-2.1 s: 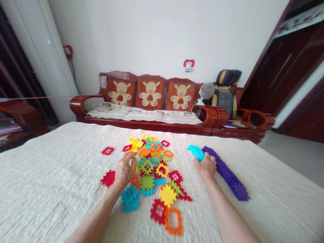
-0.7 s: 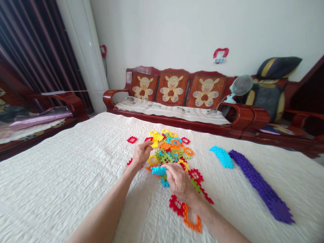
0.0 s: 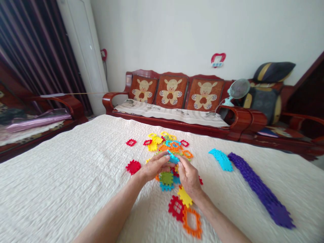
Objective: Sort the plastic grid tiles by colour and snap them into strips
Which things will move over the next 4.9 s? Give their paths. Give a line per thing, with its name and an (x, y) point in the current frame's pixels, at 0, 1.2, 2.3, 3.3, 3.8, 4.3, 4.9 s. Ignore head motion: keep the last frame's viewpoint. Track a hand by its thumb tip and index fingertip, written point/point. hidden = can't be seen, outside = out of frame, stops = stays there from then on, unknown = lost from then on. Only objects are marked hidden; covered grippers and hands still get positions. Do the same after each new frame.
light blue window tile: (173, 158) (182, 158) (204, 165) (229, 164) stops
light blue solid tile: (172, 159) (169, 162) (163, 156) (164, 155) (167, 157) (174, 159) (178, 159)
left hand: (170, 157)/(170, 153) (168, 165)/(174, 151) (161, 155)/(163, 147) (162, 155)/(163, 148) (163, 157)/(165, 148) (170, 160)/(170, 159) (176, 164)/(175, 168)
right hand: (180, 163)/(174, 156) (186, 159)/(178, 155) (200, 166)/(204, 160) (222, 167)/(230, 159) (218, 163)/(224, 154) (182, 169)/(180, 159) (175, 169)/(179, 155)

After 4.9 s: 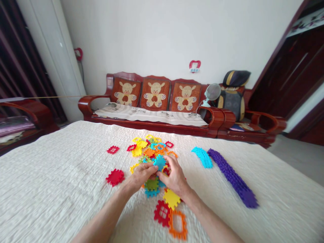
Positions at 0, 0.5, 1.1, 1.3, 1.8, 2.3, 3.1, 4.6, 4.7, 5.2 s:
light blue solid tile: (159, 163) (185, 154) (207, 162) (206, 161) (202, 164) (202, 164) (202, 164) hidden hidden hidden
light blue solid tile: (163, 182) (163, 182) (163, 182) (163, 182) (163, 182) (163, 182) (163, 180) (191, 161) (205, 163) (208, 167)
green window tile: hidden (151, 167) (151, 167) (151, 167) (151, 167) (150, 171) hidden hidden hidden (152, 184)
left hand: (159, 167)/(159, 171) (147, 157)/(146, 156) (131, 154)/(132, 152) (131, 154)/(132, 152) (141, 158)/(142, 154) (152, 173)/(154, 170) (148, 166)/(151, 164) unknown
right hand: (160, 172)/(163, 157) (181, 161)/(186, 151) (202, 164)/(210, 159) (203, 165)/(211, 159) (198, 162)/(201, 154) (165, 179)/(161, 171) (163, 186)/(158, 174) (189, 166)/(193, 153) (201, 167)/(206, 157) (207, 169)/(212, 162)

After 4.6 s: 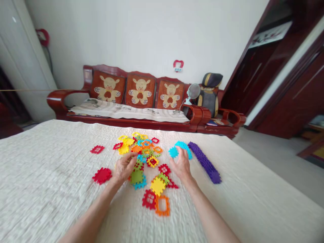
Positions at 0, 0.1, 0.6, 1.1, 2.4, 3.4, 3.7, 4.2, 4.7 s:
light blue solid tile: (174, 153) (185, 154) (187, 157) (189, 156) (189, 156) (189, 156) (189, 156) (189, 156) hidden
light blue frame tile: hidden hidden hidden hidden (153, 162) (156, 165) (155, 164) (154, 169) (189, 157)
right hand: (172, 157)/(175, 146) (182, 157)/(186, 148) (187, 159)/(191, 152) (167, 164)/(165, 158) (168, 164)/(164, 159) (162, 163)/(159, 160) (160, 166)/(158, 160) (156, 176)/(153, 161) (185, 157)/(190, 153)

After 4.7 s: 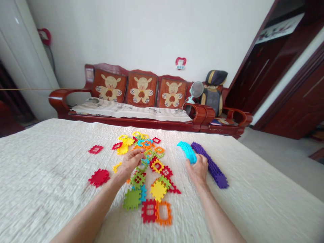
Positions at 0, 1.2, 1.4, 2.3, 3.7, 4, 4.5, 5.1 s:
light blue flower-cutout tile: (142, 194) (142, 195) (141, 196) (160, 170) (161, 164) (160, 163) (161, 159) (181, 157)
green solid tile: (132, 199) (130, 204) (129, 205) (123, 209) stops
left hand: (145, 154)/(145, 152) (143, 205)/(149, 187) (137, 210)/(145, 188) (155, 172)/(162, 157) (159, 163)/(158, 163) (158, 164)/(158, 168) (160, 167)/(162, 166) (156, 164)/(159, 161)
right hand: (188, 159)/(193, 154) (174, 163)/(171, 157) (174, 163)/(171, 158) (172, 166)/(168, 158) (165, 162)/(162, 156) (165, 161)/(164, 157) (160, 164)/(162, 155) (177, 160)/(182, 151)

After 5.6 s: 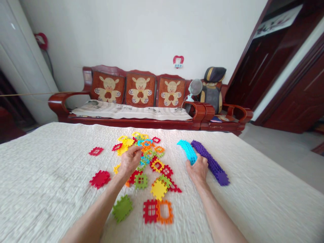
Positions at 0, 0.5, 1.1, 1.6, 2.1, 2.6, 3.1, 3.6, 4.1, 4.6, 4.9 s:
light blue window tile: (144, 162) (144, 162) (146, 160) (148, 156) (160, 161) (161, 160) (166, 160) (195, 160) stops
left hand: (141, 151)/(143, 149) (144, 159)/(146, 157) (146, 164)/(146, 160) (147, 161)/(149, 149) (158, 167)/(161, 152) (156, 157)/(155, 161) (160, 159)/(159, 162) (151, 152)/(150, 152) (141, 146)/(141, 146) (143, 143)/(144, 141) (152, 147)/(149, 143)
right hand: (190, 160)/(196, 154) (178, 160)/(179, 152) (177, 161)/(176, 154) (173, 161)/(170, 156) (164, 160)/(163, 157) (161, 163)/(164, 154) (163, 165)/(168, 152) (192, 163)/(198, 155) (188, 161)/(195, 151) (177, 163)/(173, 157) (177, 163)/(172, 158)

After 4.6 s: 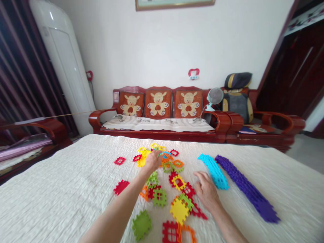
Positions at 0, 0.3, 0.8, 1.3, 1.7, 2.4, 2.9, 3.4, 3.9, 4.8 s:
light blue frame tile: (165, 155) (167, 154) (171, 172) (171, 172) (171, 172) (171, 172) (171, 172) (171, 172) (170, 175) (185, 185)
light blue cutout tile: hidden hidden (168, 155) (168, 155) (168, 155) (168, 155) (167, 156) (169, 169) (165, 172) (183, 184)
light blue frame tile: hidden hidden hidden (157, 155) (160, 153) (166, 150) (167, 154) (168, 167) (165, 170) (181, 181)
left hand: (160, 156)/(162, 153) (169, 160)/(167, 156) (165, 153)/(162, 151) unknown
right hand: (198, 181)/(193, 173) (198, 181)/(192, 174) (198, 180)/(192, 174) (197, 180)/(192, 174) (197, 180)/(192, 174) (197, 181)/(192, 175) (197, 181)/(192, 175) (196, 181)/(191, 175) (197, 181)/(191, 175) (186, 184)/(184, 174)

